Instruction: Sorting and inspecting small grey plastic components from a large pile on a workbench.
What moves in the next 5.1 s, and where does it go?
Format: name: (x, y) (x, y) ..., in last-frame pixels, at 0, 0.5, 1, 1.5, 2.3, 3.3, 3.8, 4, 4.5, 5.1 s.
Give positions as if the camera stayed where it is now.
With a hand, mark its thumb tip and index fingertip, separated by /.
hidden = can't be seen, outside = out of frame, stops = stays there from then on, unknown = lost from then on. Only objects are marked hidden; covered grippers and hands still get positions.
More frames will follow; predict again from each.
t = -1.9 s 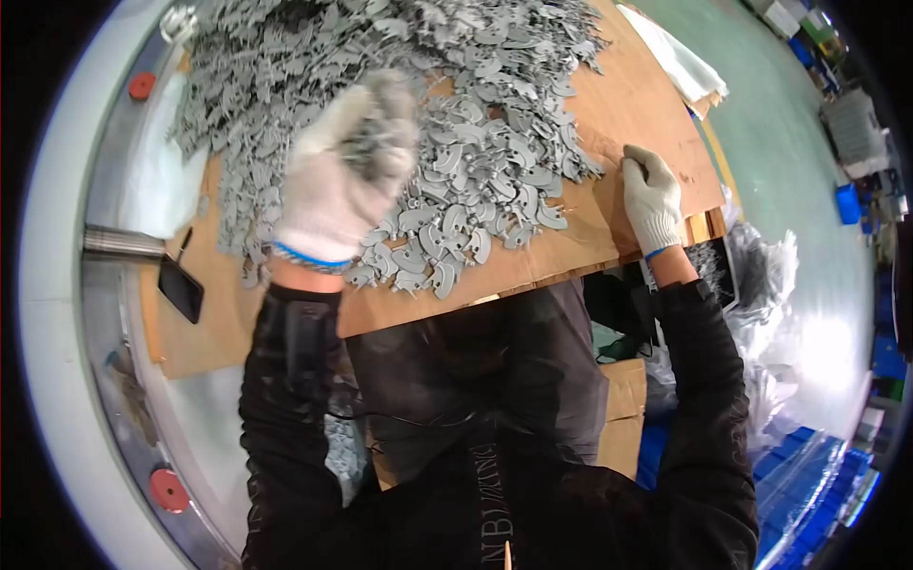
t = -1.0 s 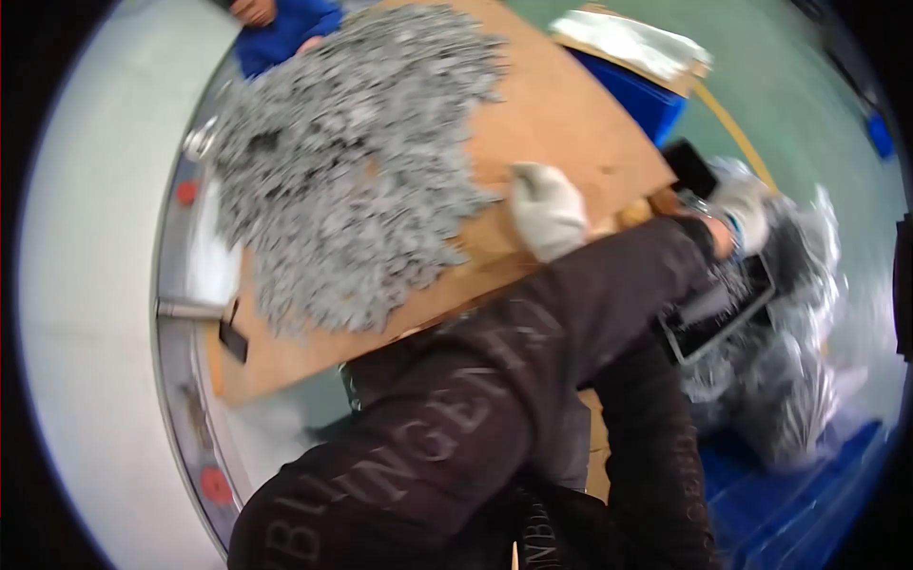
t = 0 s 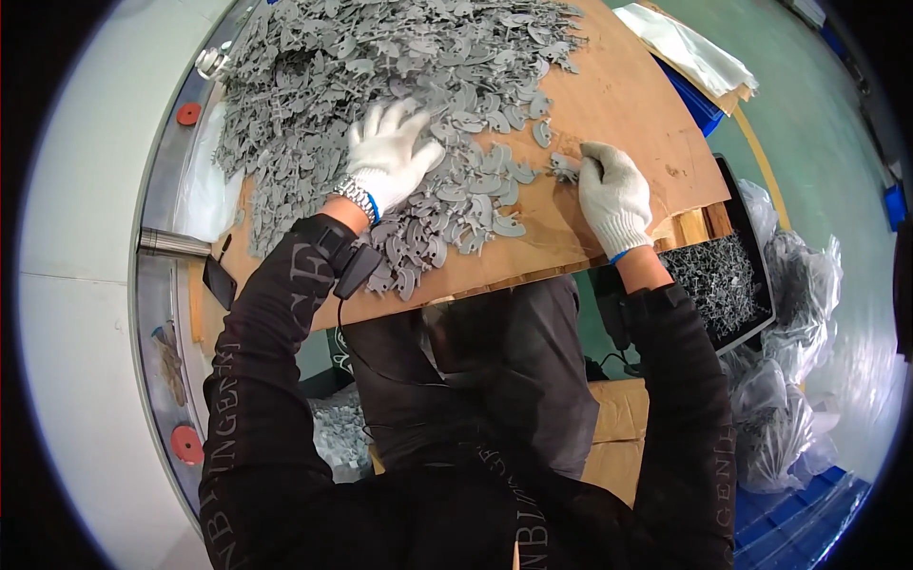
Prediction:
batch of flat grey plastic parts: (449, 207) (442, 218) (429, 232) (467, 233) (451, 243) (451, 257) (455, 251) (459, 251) (446, 253) (435, 263)
left hand: (440, 152)/(418, 110) (401, 214)/(389, 169) (407, 213)/(395, 182) (455, 234)/(458, 200) (364, 260)/(362, 237) (430, 264)/(421, 230) (448, 238)/(434, 199) (452, 207)/(435, 169) (420, 240)/(417, 216) (403, 262)/(397, 234)
right hand: (590, 159)/(587, 149) (571, 171)/(580, 144) (473, 228)/(478, 181) (513, 269)/(494, 241) (508, 280)/(519, 214) (469, 346)/(456, 303) (511, 184)/(497, 154) (503, 176)/(495, 148) (489, 236)/(483, 196) (464, 275)/(452, 229)

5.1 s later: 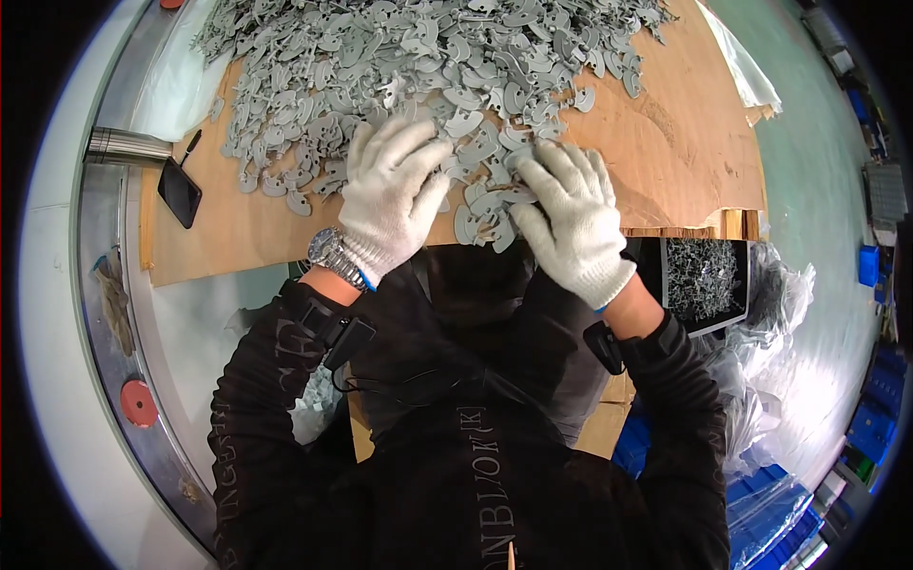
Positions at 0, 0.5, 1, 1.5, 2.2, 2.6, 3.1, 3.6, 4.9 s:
batch of flat grey plastic parts: (488, 192) (474, 179) (494, 186) (487, 198) (443, 192) (480, 192) (485, 185) (478, 189) (484, 239)
left hand: (446, 184)/(446, 149) (367, 185)/(352, 143) (450, 196)/(449, 148) (445, 222)/(452, 186) (384, 192)/(393, 154) (462, 188)/(472, 155) (450, 188)/(455, 159) (402, 169)/(434, 134) (450, 226)/(477, 208)
right hand: (522, 214)/(524, 159) (531, 266)/(526, 222) (555, 198)/(542, 165) (513, 225)/(523, 173) (552, 226)/(548, 195) (545, 143)/(546, 110) (546, 180)/(541, 156) (544, 195)/(519, 138) (534, 255)/(504, 212)

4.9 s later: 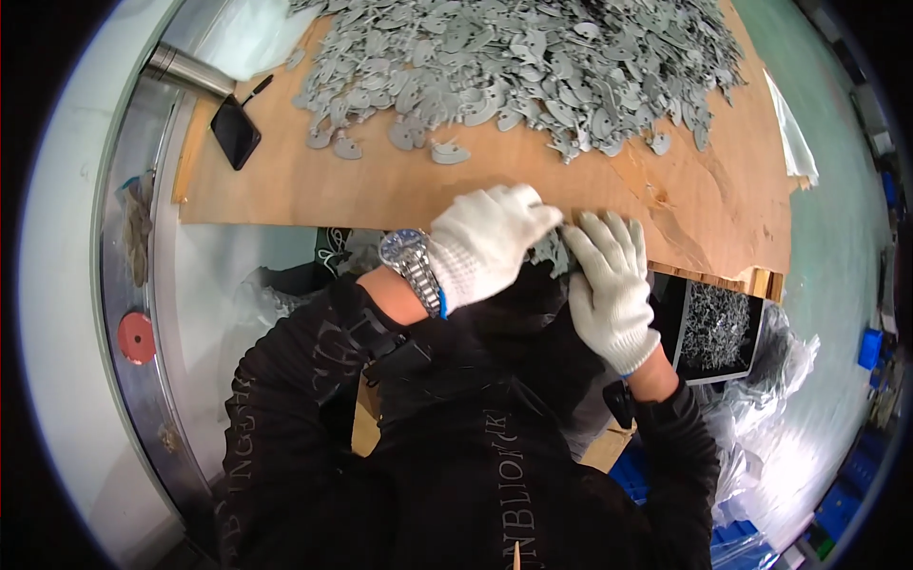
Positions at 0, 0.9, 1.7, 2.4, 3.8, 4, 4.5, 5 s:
batch of flat grey plastic parts: hidden (576, 127) (582, 180) (542, 200) (534, 208) (531, 212) (528, 203) (559, 243)
left hand: (519, 230)/(546, 219) (558, 144)/(551, 97) (543, 184)/(546, 137) (479, 184)/(497, 155) (487, 198)/(524, 183) (493, 207)/(531, 167) (492, 198)/(516, 155) (522, 220)/(557, 220)
right hand: (591, 274)/(575, 228) (599, 148)/(617, 110) (607, 226)/(607, 186) (554, 272)/(575, 213) (574, 249)/(558, 196) (563, 280)/(549, 231) (646, 257)/(643, 227) (692, 137)/(695, 103)

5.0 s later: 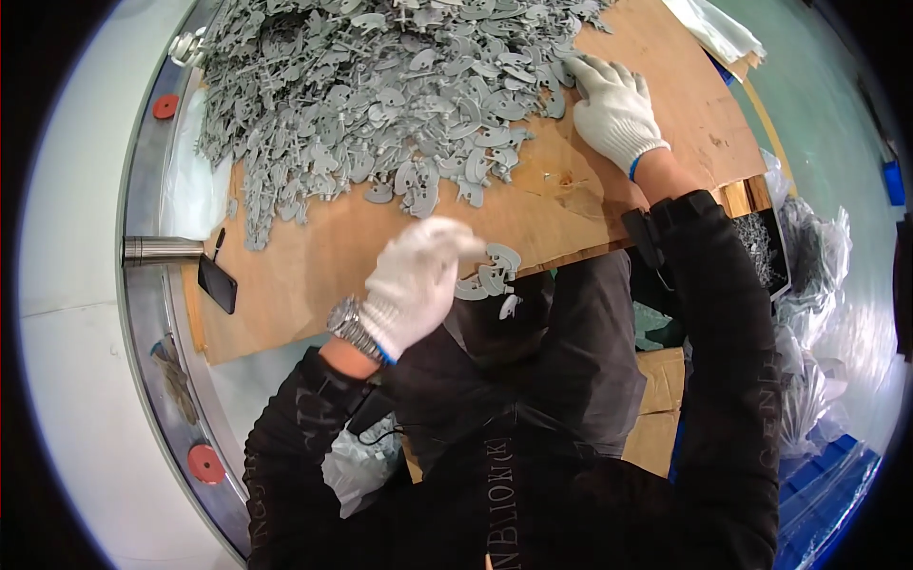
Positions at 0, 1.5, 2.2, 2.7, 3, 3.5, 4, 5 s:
batch of flat grey plastic parts: hidden (465, 218) (466, 213) (506, 208) (505, 213) (464, 217) (471, 213) (454, 241)
small grey plastic piece: hidden (512, 146) (524, 141) (774, 263) hidden hidden hidden hidden
left hand: (449, 269)/(479, 254) (425, 214)/(414, 180) (396, 215)/(392, 189) (471, 210)/(469, 179) (473, 242)/(464, 190) (394, 255)/(391, 227) (437, 250)/(434, 227) (393, 250)/(383, 219)
right hand: (586, 93)/(571, 57) (540, 146)/(522, 133) (550, 138)/(536, 123) (770, 262)/(780, 239) (639, 254)/(637, 211) (561, 285)/(546, 252) (531, 250)/(518, 199) (506, 214)/(501, 154)

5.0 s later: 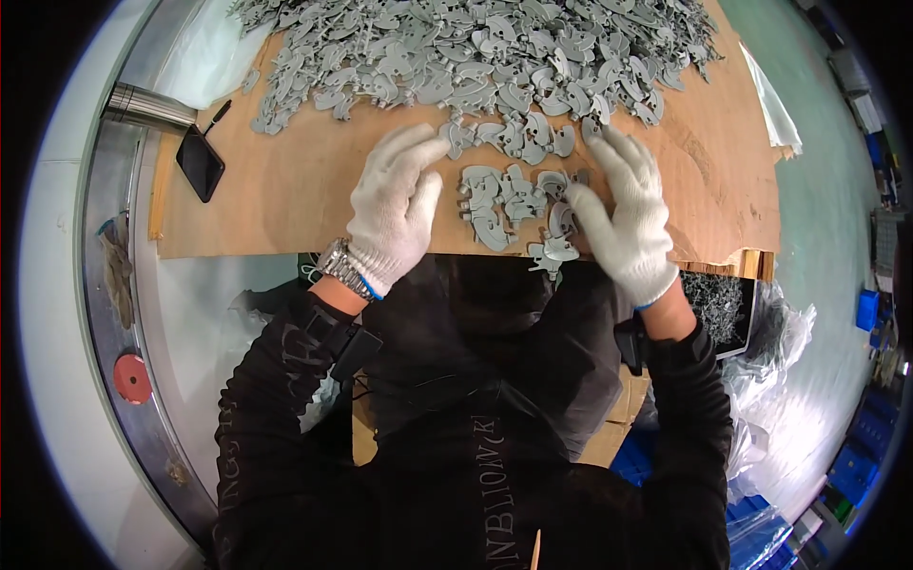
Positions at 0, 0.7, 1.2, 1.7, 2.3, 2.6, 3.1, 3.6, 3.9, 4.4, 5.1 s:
batch of flat grey plastic parts: (516, 199) (514, 219) hidden hidden hidden hidden hidden hidden hidden hidden hidden
bunch of curved grey plastic parts: hidden hidden hidden hidden hidden (301, 45) (330, 31) (370, 36) (364, 32) (381, 26) (376, 19)
left hand: (440, 184)/(449, 147) (487, 206)/(504, 167) (499, 264)/(517, 247) (327, 79)/(313, 49) (366, 110)/(369, 85) (313, 58)/(315, 44) (313, 40)/(324, 19) (338, 22)/(366, 14) (361, 37)/(385, 29) (367, 31)/(384, 18) (340, 25)/(359, 23)
right hand: (577, 194)/(597, 138) (523, 235)/(534, 174) (570, 294)/(566, 260) (652, 116)/(671, 92) (405, 50)/(404, 26) (396, 64)/(403, 34) (409, 68)/(409, 32) (399, 42)/outside (382, 45)/outside (394, 11)/(373, 18) (387, 3)/outside

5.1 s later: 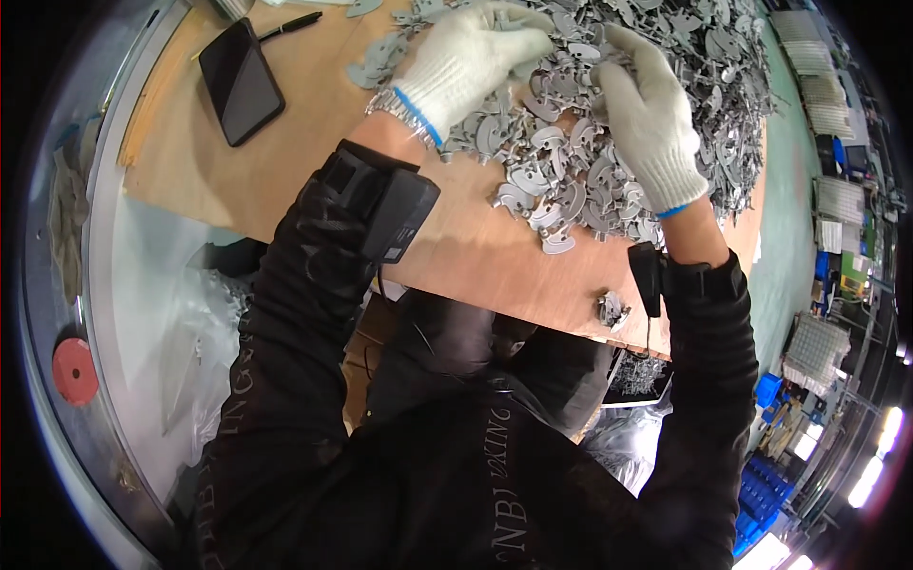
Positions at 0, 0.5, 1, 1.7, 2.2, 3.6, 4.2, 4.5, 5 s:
bunch of curved grey plastic parts: (578, 60) (549, 74) (575, 72) (554, 11) (557, 43) (577, 63) (500, 114) (532, 113) (576, 85)
left hand: (549, 41)/(549, 42) outside/(519, 11) outside (528, 10)/(538, 14) (537, 23)/(545, 29) outside outside/(500, 12) (496, 6)/(519, 15) (532, 22)/(550, 28)
right hand: (607, 61)/(611, 37) (565, 87)/(557, 59) (581, 80)/(579, 65) outside (576, 27)/(553, 27) (583, 69)/(593, 45) (522, 143)/(513, 113) (547, 127)/(542, 93) (612, 81)/(577, 71)

